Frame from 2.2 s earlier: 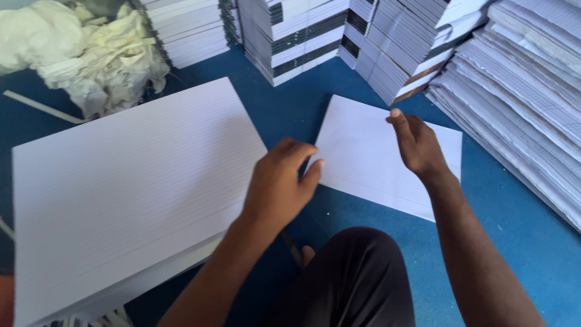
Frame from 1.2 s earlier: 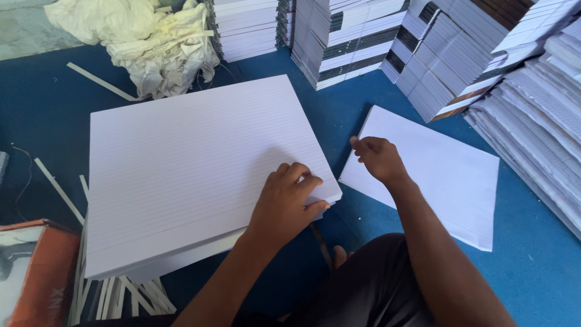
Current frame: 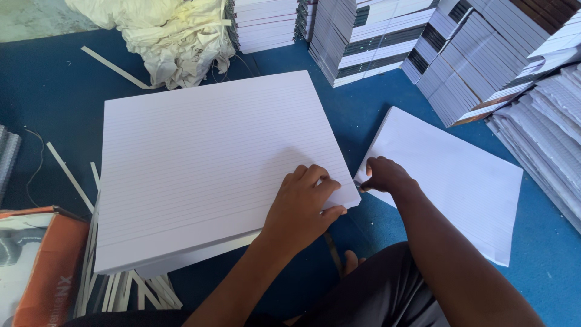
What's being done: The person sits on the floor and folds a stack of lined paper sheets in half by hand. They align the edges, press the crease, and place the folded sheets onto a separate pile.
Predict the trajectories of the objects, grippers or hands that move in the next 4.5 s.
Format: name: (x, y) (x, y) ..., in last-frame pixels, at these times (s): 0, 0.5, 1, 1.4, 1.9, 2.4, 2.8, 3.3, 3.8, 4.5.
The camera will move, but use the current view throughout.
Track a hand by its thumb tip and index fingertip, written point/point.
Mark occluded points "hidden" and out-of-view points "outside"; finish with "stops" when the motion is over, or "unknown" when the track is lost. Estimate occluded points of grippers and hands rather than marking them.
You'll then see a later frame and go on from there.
left hand: (344, 214)/(337, 189) (346, 216)/(339, 188) (343, 185)/(333, 171) (346, 181)/(333, 179) (339, 171)/(335, 175) (347, 187)/(337, 188) (354, 207)/(338, 185) stops
right hand: (362, 192)/(369, 173) (362, 160)/(380, 163) (390, 144)/(388, 154) (382, 147)/(378, 155) (372, 147)/(372, 156) (377, 152)/(380, 157) (398, 181)/(399, 174) (409, 213)/(395, 184) (417, 219)/(401, 186) (424, 224)/(414, 187)

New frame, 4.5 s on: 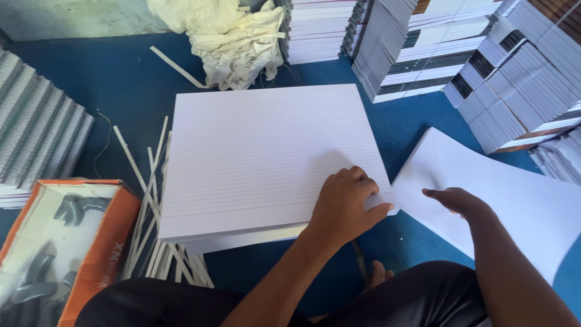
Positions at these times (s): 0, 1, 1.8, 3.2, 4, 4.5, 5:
left hand: (389, 209)/(373, 194) (416, 213)/(410, 198) (408, 203)/(403, 181) (411, 204)/(410, 182) (422, 216)/(416, 198) stops
right hand: (458, 235)/(449, 200) (439, 202)/(440, 198) (492, 226)/(507, 225) (493, 228)/(534, 237) (471, 221)/(490, 215) (428, 222)/(441, 211) (448, 242)/(459, 228)

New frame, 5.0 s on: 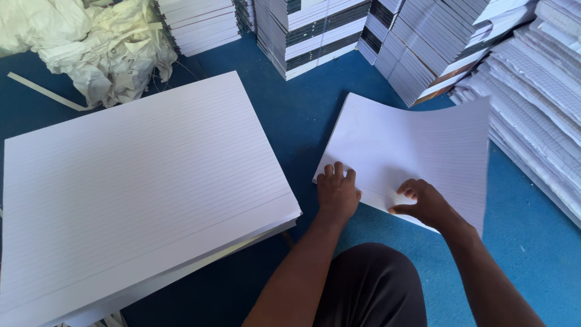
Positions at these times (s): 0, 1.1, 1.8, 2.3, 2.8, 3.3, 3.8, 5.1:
folded white paper sheets: (410, 163) (410, 163) (408, 166) (409, 167) (413, 176) stops
left hand: (359, 194)/(349, 174) (360, 192)/(350, 170) (360, 194)/(350, 171) (359, 191)/(347, 174) (379, 177)/(371, 172) (376, 196)/(371, 178) (292, 253)/(278, 211) (302, 231)/(269, 208)
right hand: (389, 212)/(400, 194) (456, 207)/(471, 192) (445, 198)/(480, 183) (452, 185)/(474, 185) (464, 174)/(480, 176) (410, 134)/(418, 129) (301, 149)/(304, 149) (326, 144)/(295, 176)

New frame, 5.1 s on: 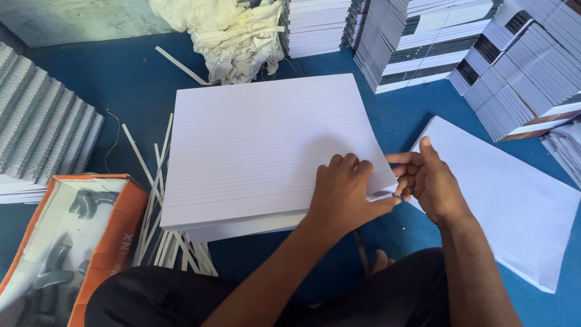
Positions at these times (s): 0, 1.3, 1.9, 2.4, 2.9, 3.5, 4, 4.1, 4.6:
bunch of lined paper sheets: (274, 145) (271, 147) (268, 148) stops
left hand: (389, 205)/(363, 182) (369, 162)/(365, 184) (362, 160)/(365, 156) (364, 134)/(362, 125) (359, 124)/(349, 120) (329, 94)/(328, 98) (310, 87)/(314, 91) (306, 85)/(312, 91) (315, 80)/(313, 86)
right hand: (428, 138)/(386, 163) (422, 140)/(401, 148) (385, 170)/(379, 193) (383, 183)/(386, 204) (386, 179)/(394, 200) (365, 190)/(374, 196) (364, 198)/(376, 201) (364, 200)/(371, 201) (370, 204)/(370, 202)

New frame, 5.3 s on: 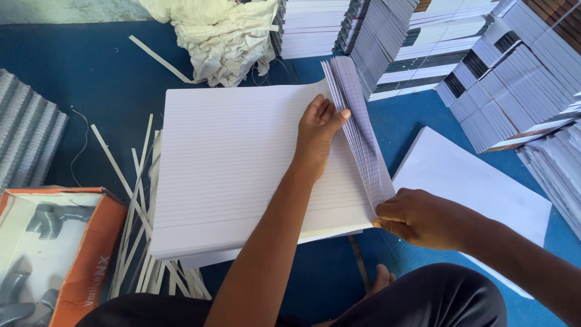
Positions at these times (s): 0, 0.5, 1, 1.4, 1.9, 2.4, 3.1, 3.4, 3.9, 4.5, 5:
left hand: (348, 111)/(323, 98) (335, 118)/(338, 95) (353, 115)/(333, 102) (348, 115)/(333, 101) (345, 116)/(343, 99) (345, 116)/(339, 96) (350, 110)/(339, 100) (358, 115)/(340, 100) (354, 117)/(341, 100) (341, 119)/(341, 99) (359, 117)/(339, 101)

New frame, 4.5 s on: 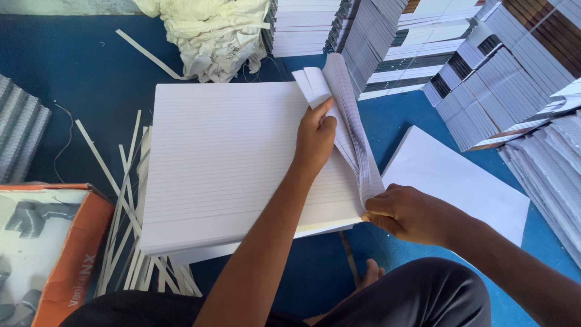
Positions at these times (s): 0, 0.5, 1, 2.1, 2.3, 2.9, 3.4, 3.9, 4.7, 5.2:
left hand: (333, 118)/(334, 98) (351, 115)/(332, 100) (348, 116)/(333, 100) (352, 117)/(328, 97) (351, 117)/(327, 97) (345, 118)/(329, 95) (334, 119)/(334, 100) (352, 116)/(332, 99) (345, 116)/(340, 95) (333, 118)/(332, 98)

